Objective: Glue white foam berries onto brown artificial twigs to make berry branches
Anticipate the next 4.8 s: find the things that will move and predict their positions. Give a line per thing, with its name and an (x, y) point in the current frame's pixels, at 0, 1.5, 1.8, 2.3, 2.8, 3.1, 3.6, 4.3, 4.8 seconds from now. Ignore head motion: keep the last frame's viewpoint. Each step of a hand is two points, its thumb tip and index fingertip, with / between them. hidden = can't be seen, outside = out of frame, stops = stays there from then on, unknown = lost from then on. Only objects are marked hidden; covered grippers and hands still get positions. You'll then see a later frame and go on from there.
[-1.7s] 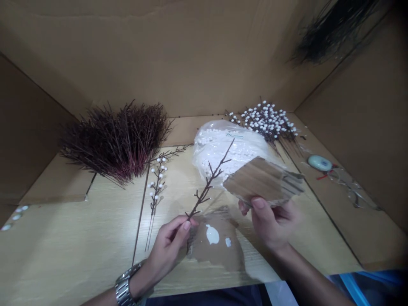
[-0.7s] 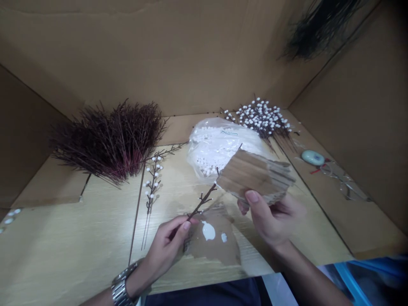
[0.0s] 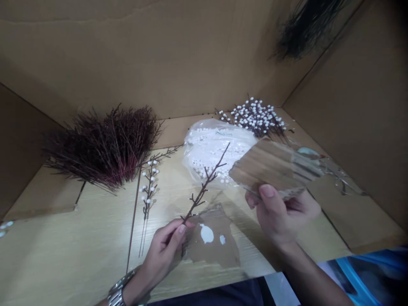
small torn cardboard glue applicator: (273, 170) (280, 166) (244, 160) (242, 161) (242, 162) (240, 162) (244, 161) (291, 177) (321, 164)
right hand: (259, 186)/(262, 203) (266, 180)/(269, 198) (245, 170)/(251, 186) (244, 171)/(247, 184) (243, 171)/(245, 184) (243, 172)/(244, 185) (243, 172)/(245, 186) (261, 192)/(266, 205) (299, 183)/(303, 214)

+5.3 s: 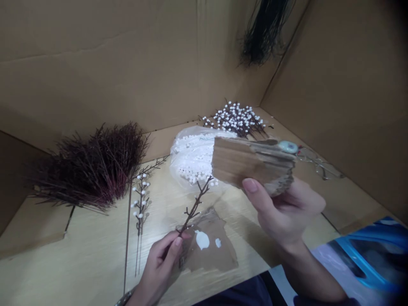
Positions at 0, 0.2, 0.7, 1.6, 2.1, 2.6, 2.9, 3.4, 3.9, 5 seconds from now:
small torn cardboard glue applicator: (254, 165) (246, 165) (250, 166) (243, 158) (248, 156) (247, 164) (246, 169) (247, 171) (248, 170) (242, 157)
right hand: (241, 181)/(264, 207) (237, 180)/(259, 204) (238, 181)/(256, 204) (243, 172)/(255, 192) (245, 171)/(258, 190) unknown

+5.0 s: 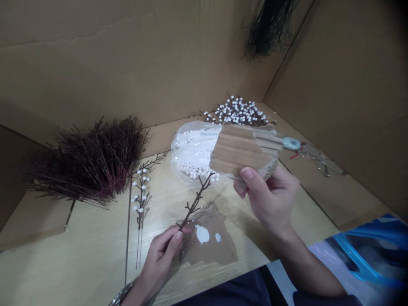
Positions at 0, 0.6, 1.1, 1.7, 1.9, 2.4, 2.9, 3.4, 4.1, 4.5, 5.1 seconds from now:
bare brown artificial twig: (200, 193) (199, 192) (192, 184) (191, 185) stops
small torn cardboard glue applicator: (245, 152) (243, 154) (260, 148) (235, 155) (237, 156) (243, 167) (240, 170) (241, 167) (236, 159) (233, 158) (232, 159)
right hand: (241, 169)/(247, 187) (241, 170)/(249, 189) (253, 164)/(259, 170) (230, 170)/(236, 170) (229, 172)/(236, 171) (225, 178)/(231, 180) (223, 180)/(225, 187) (225, 178)/(232, 178) (230, 174)/(240, 175) (227, 174)/(230, 170) (227, 174)/(230, 170)

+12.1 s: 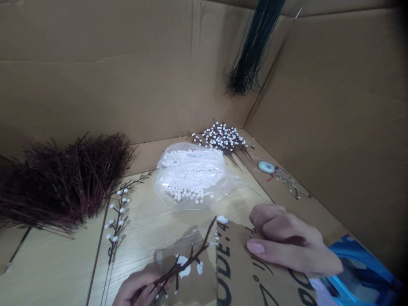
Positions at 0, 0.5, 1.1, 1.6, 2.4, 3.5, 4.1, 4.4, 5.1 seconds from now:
bare brown artificial twig: hidden (179, 215) (184, 209) (187, 210) (154, 204) (149, 202) (154, 205) (152, 203) (131, 199)
small torn cardboard glue applicator: hidden (231, 217) (213, 251) (213, 259) stops

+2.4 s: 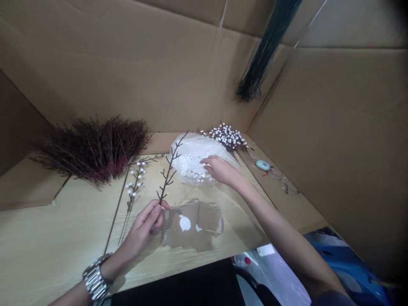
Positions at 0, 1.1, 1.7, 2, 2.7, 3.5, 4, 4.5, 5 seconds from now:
bare brown artificial twig: (170, 167) (167, 165) (169, 169) (168, 167) (153, 161) (163, 163) (165, 163) stops
left hand: (161, 205)/(168, 210) (155, 202)/(160, 206) (156, 201)/(162, 206) (155, 200)/(161, 204) (149, 195)/(154, 203) (147, 198)/(154, 201) (149, 199)/(156, 197) stops
right hand: (203, 168)/(201, 165) (197, 169)/(196, 163) (196, 161)/(192, 164) (191, 171)/(190, 173) (168, 193)/(167, 191) (155, 191)/(153, 189) (153, 191)/(150, 191) stops

